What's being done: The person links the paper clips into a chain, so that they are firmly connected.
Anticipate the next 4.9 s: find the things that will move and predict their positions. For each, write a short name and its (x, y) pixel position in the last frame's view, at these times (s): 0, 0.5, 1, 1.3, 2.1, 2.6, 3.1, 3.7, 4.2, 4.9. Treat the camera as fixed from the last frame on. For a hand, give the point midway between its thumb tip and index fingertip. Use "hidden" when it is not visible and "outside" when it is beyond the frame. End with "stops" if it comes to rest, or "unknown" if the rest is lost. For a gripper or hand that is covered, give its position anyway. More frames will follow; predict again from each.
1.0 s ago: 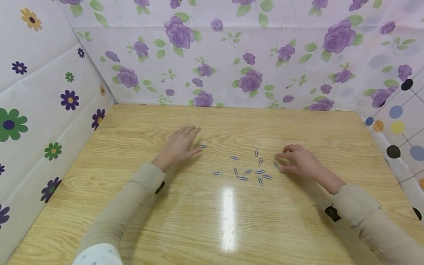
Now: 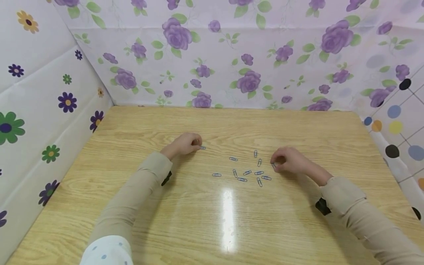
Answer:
blue paper clip: (202, 148) (202, 149) (210, 145) (214, 144) (231, 150) (239, 153) (244, 157) (242, 161) hidden hidden
blue paper clip: (274, 167) (274, 171) (274, 166) (272, 164) (262, 159) (251, 159) (247, 159) (250, 159) (249, 159) (246, 159)
left hand: (198, 146) (198, 148) (206, 144) (212, 143) (228, 148) (236, 151) (241, 155) (239, 158) (244, 161) (239, 161)
right hand: (269, 166) (270, 168) (269, 163) (268, 162) (261, 159) (251, 159) (247, 159) (251, 158) (249, 159) (255, 160)

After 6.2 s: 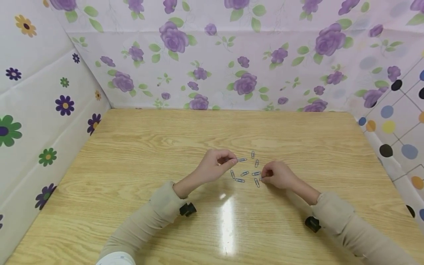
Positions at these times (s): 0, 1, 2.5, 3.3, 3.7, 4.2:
blue paper clip: (262, 178) (256, 167) (248, 156) (246, 160) stops
right hand: (259, 178) (254, 166) (248, 157) (247, 161) (246, 162) (252, 155)

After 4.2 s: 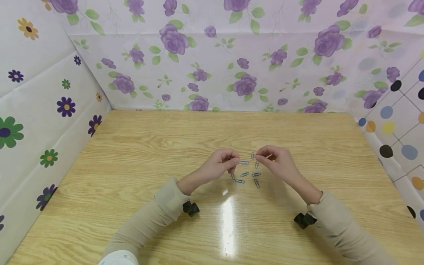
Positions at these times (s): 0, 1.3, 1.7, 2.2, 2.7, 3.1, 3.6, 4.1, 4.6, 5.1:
blue paper clip: (256, 165) (257, 165) (256, 167) (257, 166) (253, 166) (245, 163) (244, 161) (248, 162) (246, 161) (242, 160)
right hand: (252, 155) (254, 165) (256, 167) (257, 167) (254, 168) (247, 166) (248, 162) (249, 164) (250, 160) (257, 151)

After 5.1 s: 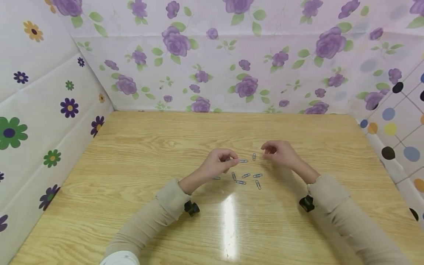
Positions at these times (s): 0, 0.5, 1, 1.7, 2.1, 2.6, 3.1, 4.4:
blue paper clip: (254, 157) (254, 157) (254, 157) (256, 161) (260, 162) (252, 164) (244, 160) (247, 158)
right hand: (259, 152) (250, 155) (251, 156) (253, 160) (254, 161) (251, 165) (244, 161) (248, 158)

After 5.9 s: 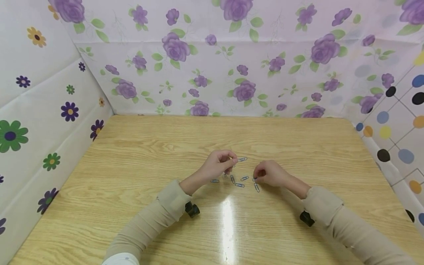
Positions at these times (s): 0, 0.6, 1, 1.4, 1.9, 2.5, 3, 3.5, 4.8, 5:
blue paper clip: (255, 179) (255, 176) (255, 174) (258, 171) (258, 171) (249, 166) (244, 163) (245, 163) (250, 162) (251, 162)
right hand: (251, 179) (252, 176) (252, 172) (255, 171) (255, 168) (249, 166) (245, 163) (246, 163) (251, 163) (251, 163)

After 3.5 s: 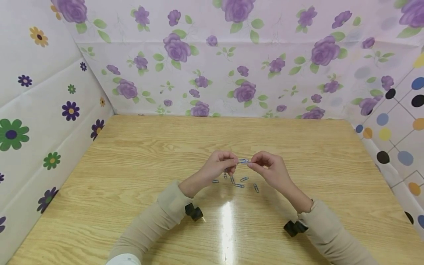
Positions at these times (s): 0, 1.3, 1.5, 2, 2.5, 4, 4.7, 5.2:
right hand: (246, 163) (251, 164) (251, 164) (250, 164) (250, 165) (246, 166) (250, 172) (251, 180)

